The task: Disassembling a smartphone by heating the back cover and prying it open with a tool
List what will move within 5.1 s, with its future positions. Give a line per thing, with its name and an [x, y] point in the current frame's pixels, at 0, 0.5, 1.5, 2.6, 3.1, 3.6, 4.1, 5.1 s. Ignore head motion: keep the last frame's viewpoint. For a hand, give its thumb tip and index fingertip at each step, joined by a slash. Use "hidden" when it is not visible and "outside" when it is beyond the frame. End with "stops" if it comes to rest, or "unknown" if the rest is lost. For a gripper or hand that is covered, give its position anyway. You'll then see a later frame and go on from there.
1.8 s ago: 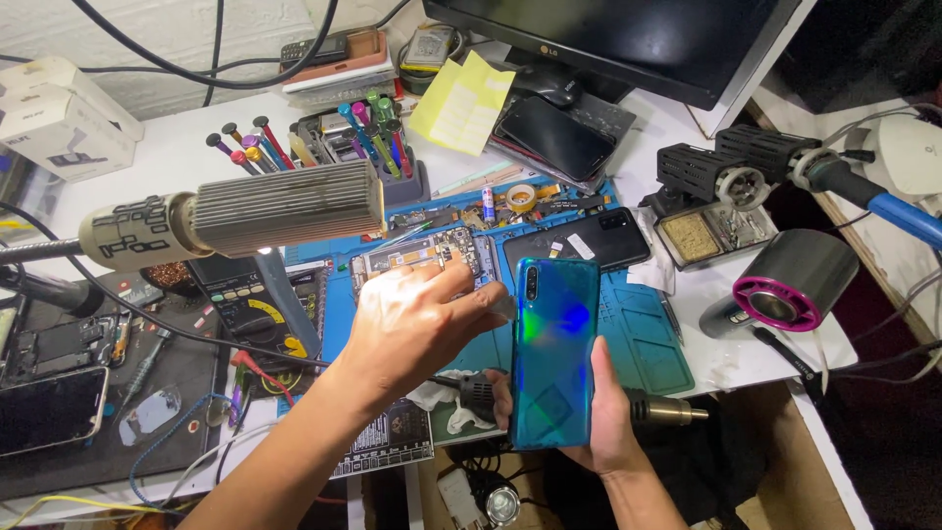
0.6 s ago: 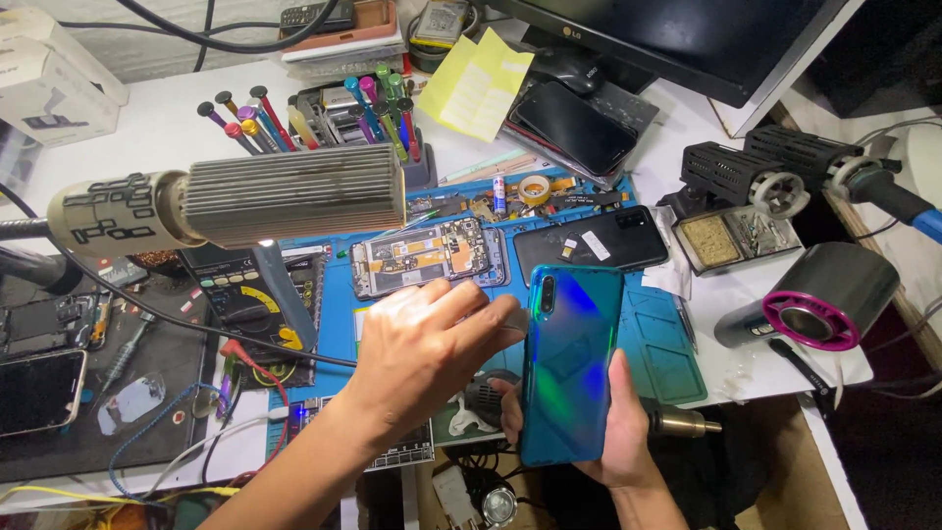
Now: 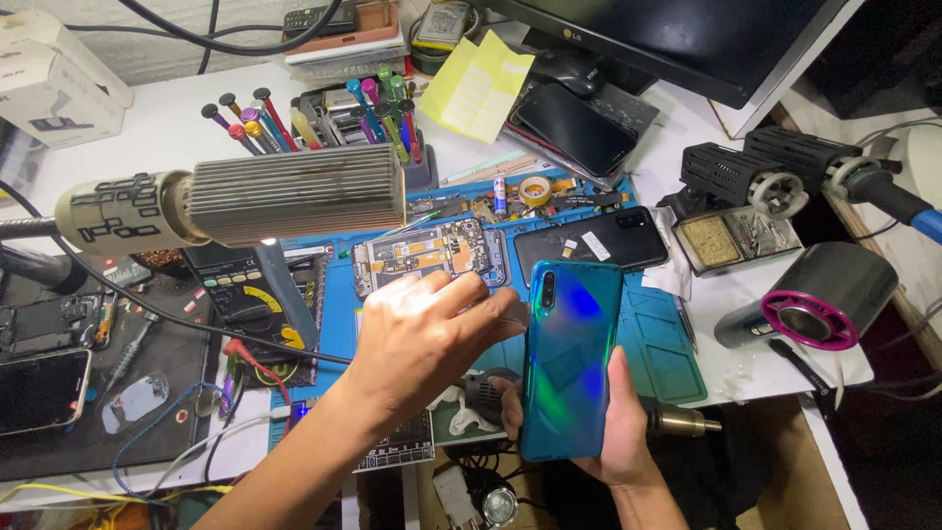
teal iridescent smartphone: [570, 361] [570, 363] [566, 363] [567, 373] [564, 379] [564, 379] [510, 418] [562, 383]
thin metal pry tool with red and white label: [517, 314] [518, 314] [513, 309] [514, 324] [513, 331] [515, 331] [501, 285] [508, 345]
left hand: [525, 322]/[503, 304] [525, 322]/[504, 301] [520, 314]/[494, 302] [509, 333]/[502, 311] [509, 344]/[502, 319] [517, 335]/[508, 321] [490, 282]/[479, 267] [503, 355]/[495, 337]
right hand: [622, 346]/[499, 378] [618, 346]/[498, 373] [616, 349]/[496, 385] [611, 356]/[511, 354] [620, 349]/[508, 365] [621, 346]/[505, 369] [576, 376]/[476, 401] [607, 344]/[502, 356]

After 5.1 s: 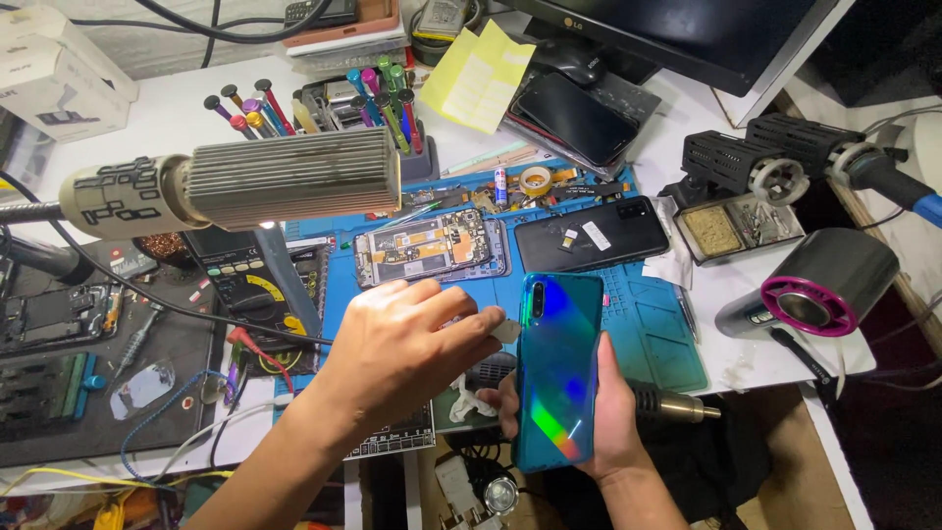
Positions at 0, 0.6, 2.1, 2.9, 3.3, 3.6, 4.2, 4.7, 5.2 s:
teal iridescent smartphone: [559, 370] [559, 366] [553, 365] [567, 364] [619, 387] [667, 459] [609, 372] [558, 386] [518, 414]
thin metal pry tool with red and white label: [505, 330] [509, 319] [505, 303] [462, 297] [502, 311] [536, 522] [502, 297] [438, 329] [400, 377]
black hot air gun with metal nozzle: [645, 402] [645, 402] [645, 402] [645, 402] [576, 418] [527, 430] hidden hidden outside
left hand: [500, 340]/[492, 322] [509, 329]/[499, 314] [511, 315]/[498, 298] [487, 401]/[484, 379] [527, 412]/[533, 405] [472, 392]/[466, 344] outside unknown
right hand: [604, 330]/[500, 343] [607, 331]/[502, 355] [607, 334]/[499, 341] [612, 331]/[526, 367] [659, 345]/[572, 339] [703, 395]/outside [643, 337]/[568, 328] [593, 341]/[516, 373] [559, 363]/[467, 409]

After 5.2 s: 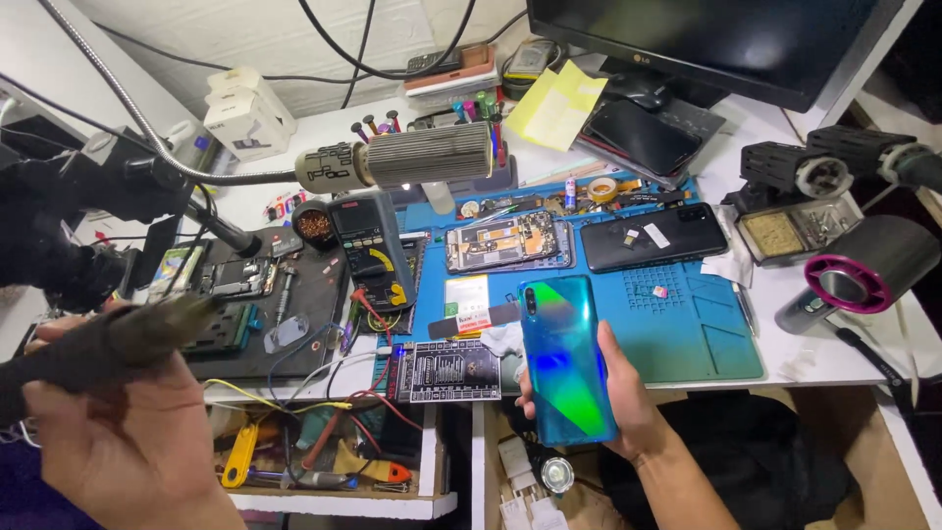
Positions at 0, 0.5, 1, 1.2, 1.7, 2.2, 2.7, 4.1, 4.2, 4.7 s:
teal iridescent smartphone: [567, 359] [531, 389] [526, 403] [525, 404] [525, 405] [527, 405] [516, 416] [523, 410] stops
thin metal pry tool with red and white label: [474, 319] [449, 354] [425, 387] [425, 387] [425, 388] [425, 389] [416, 408] [430, 403] [423, 401] [434, 394]
black hot air gun with metal nozzle: [88, 358] [245, 367] [295, 327] [303, 316] [313, 307] [304, 303] [321, 285] [391, 244] [362, 255] [363, 253]
left hand: [53, 395]/[40, 347] [386, 390]/[311, 338] [411, 350]/[382, 311] [415, 349]/[395, 310] [417, 346]/[399, 308] [416, 345]/[394, 306] [434, 329]/[413, 287] [469, 319]/[443, 265] [456, 323]/[441, 274] [463, 326]/[435, 291]
right hand: [603, 319]/[525, 354] [557, 342]/[488, 382] [548, 352]/[480, 404] [547, 352]/[479, 405] [548, 352]/[481, 408] [548, 352]/[480, 407] [539, 361]/[474, 424] [540, 358]/[478, 421] [542, 357]/[479, 420] [548, 355]/[482, 417]

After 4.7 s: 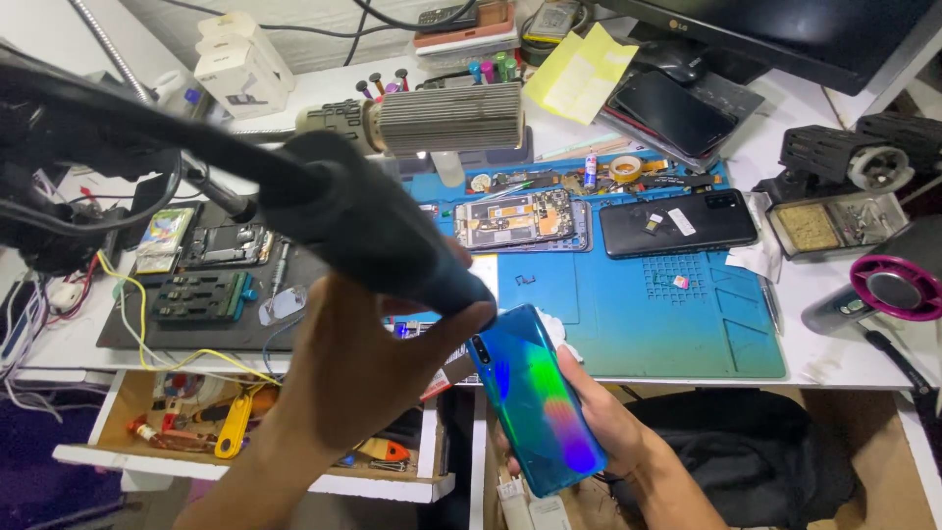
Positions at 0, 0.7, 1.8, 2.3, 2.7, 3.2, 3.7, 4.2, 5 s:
teal iridescent smartphone: [537, 400] [633, 377] [685, 306] [657, 314] [636, 330] [628, 350] [631, 355] [632, 356] [631, 366]
thin metal pry tool with red and white label: [439, 381] [504, 364] [633, 211] [585, 232] [602, 263] [591, 287] [595, 289] [575, 282] [542, 272]
black hot air gun with metal nozzle: [375, 233] [302, 331] [731, 392] stops
left hand: [482, 317]/[451, 276] [351, 339]/[302, 315] [605, 391]/[578, 358] [570, 256]/[584, 212] [603, 262]/[581, 270] [597, 286]/[562, 292] [600, 285]/[577, 292] [602, 285]/[581, 282] [582, 277]/[582, 285]
right hand: [561, 345]/[489, 406] [671, 326]/[579, 354] [751, 303]/[640, 294] [719, 303]/[618, 287] [691, 305]/[590, 306] [684, 307]/[596, 297] [693, 295]/[595, 292] [694, 296]/[600, 293] [685, 299]/[595, 302]

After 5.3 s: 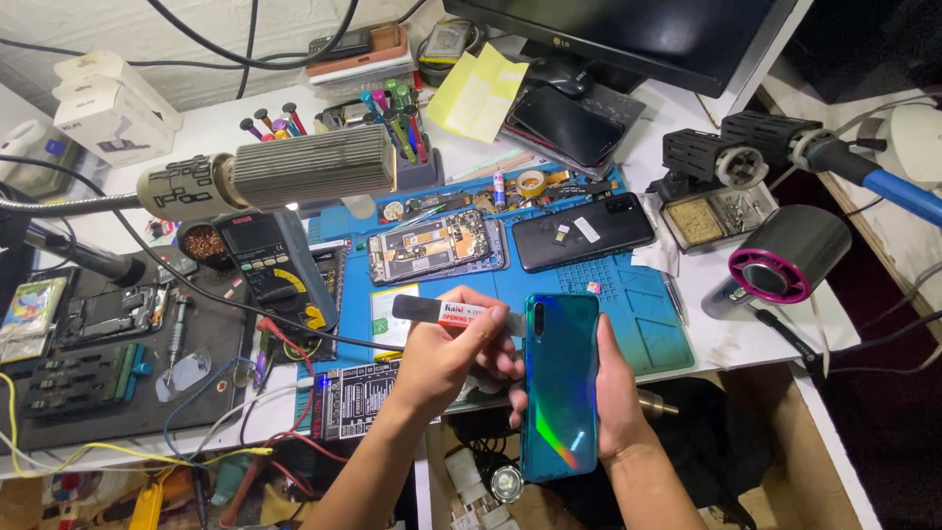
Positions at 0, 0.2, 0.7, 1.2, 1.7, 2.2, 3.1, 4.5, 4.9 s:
thin metal pry tool with red and white label: [458, 314] [456, 307] [457, 310] [457, 304] [460, 308] [450, 309] [452, 304] [455, 295] [456, 291]
left hand: [499, 312]/[500, 317] [498, 306]/[498, 313] [500, 315]/[502, 320] [504, 303]/[505, 318] [508, 300]/[508, 313] [498, 308]/[485, 345] [503, 302]/[500, 332] [503, 293]/[503, 331] [504, 290]/[501, 323]

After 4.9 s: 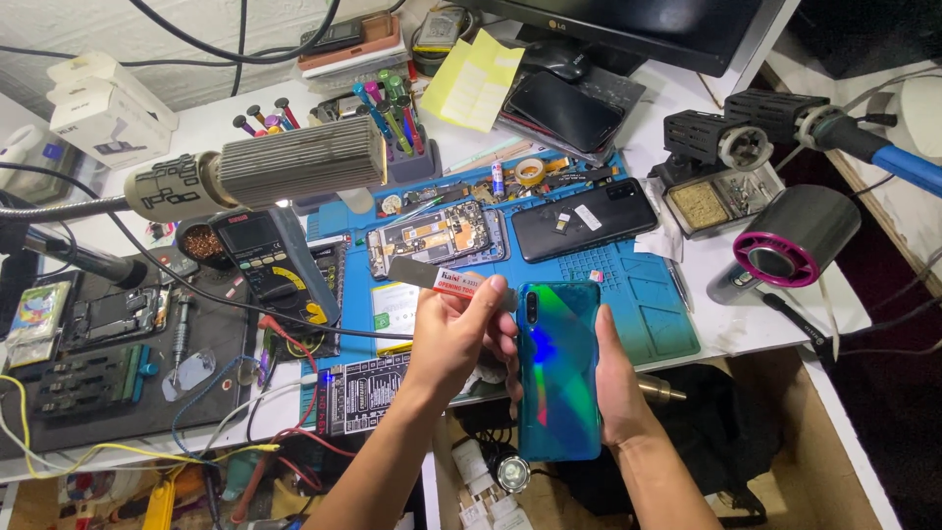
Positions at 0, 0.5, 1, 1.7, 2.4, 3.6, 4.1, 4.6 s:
teal iridescent smartphone: [559, 371] [557, 372] [558, 374] [559, 378] [561, 384] [557, 390] stops
thin metal pry tool with red and white label: [453, 281] [450, 283] [449, 281] [452, 281] [449, 301] [490, 325] [483, 331] hidden
left hand: [501, 279]/[500, 313] [498, 280]/[498, 316] [498, 280]/[498, 322] [500, 284]/[497, 324] [414, 274]/[434, 262] [482, 335]/[510, 303] [479, 341]/[502, 310] [480, 341]/[508, 302]
right hand: [605, 302]/[505, 326] [602, 303]/[503, 327] [603, 306]/[501, 338] [603, 306]/[511, 336] [596, 311]/[514, 351] [584, 312]/[497, 369] [576, 317]/[498, 382] [579, 315]/[492, 371]

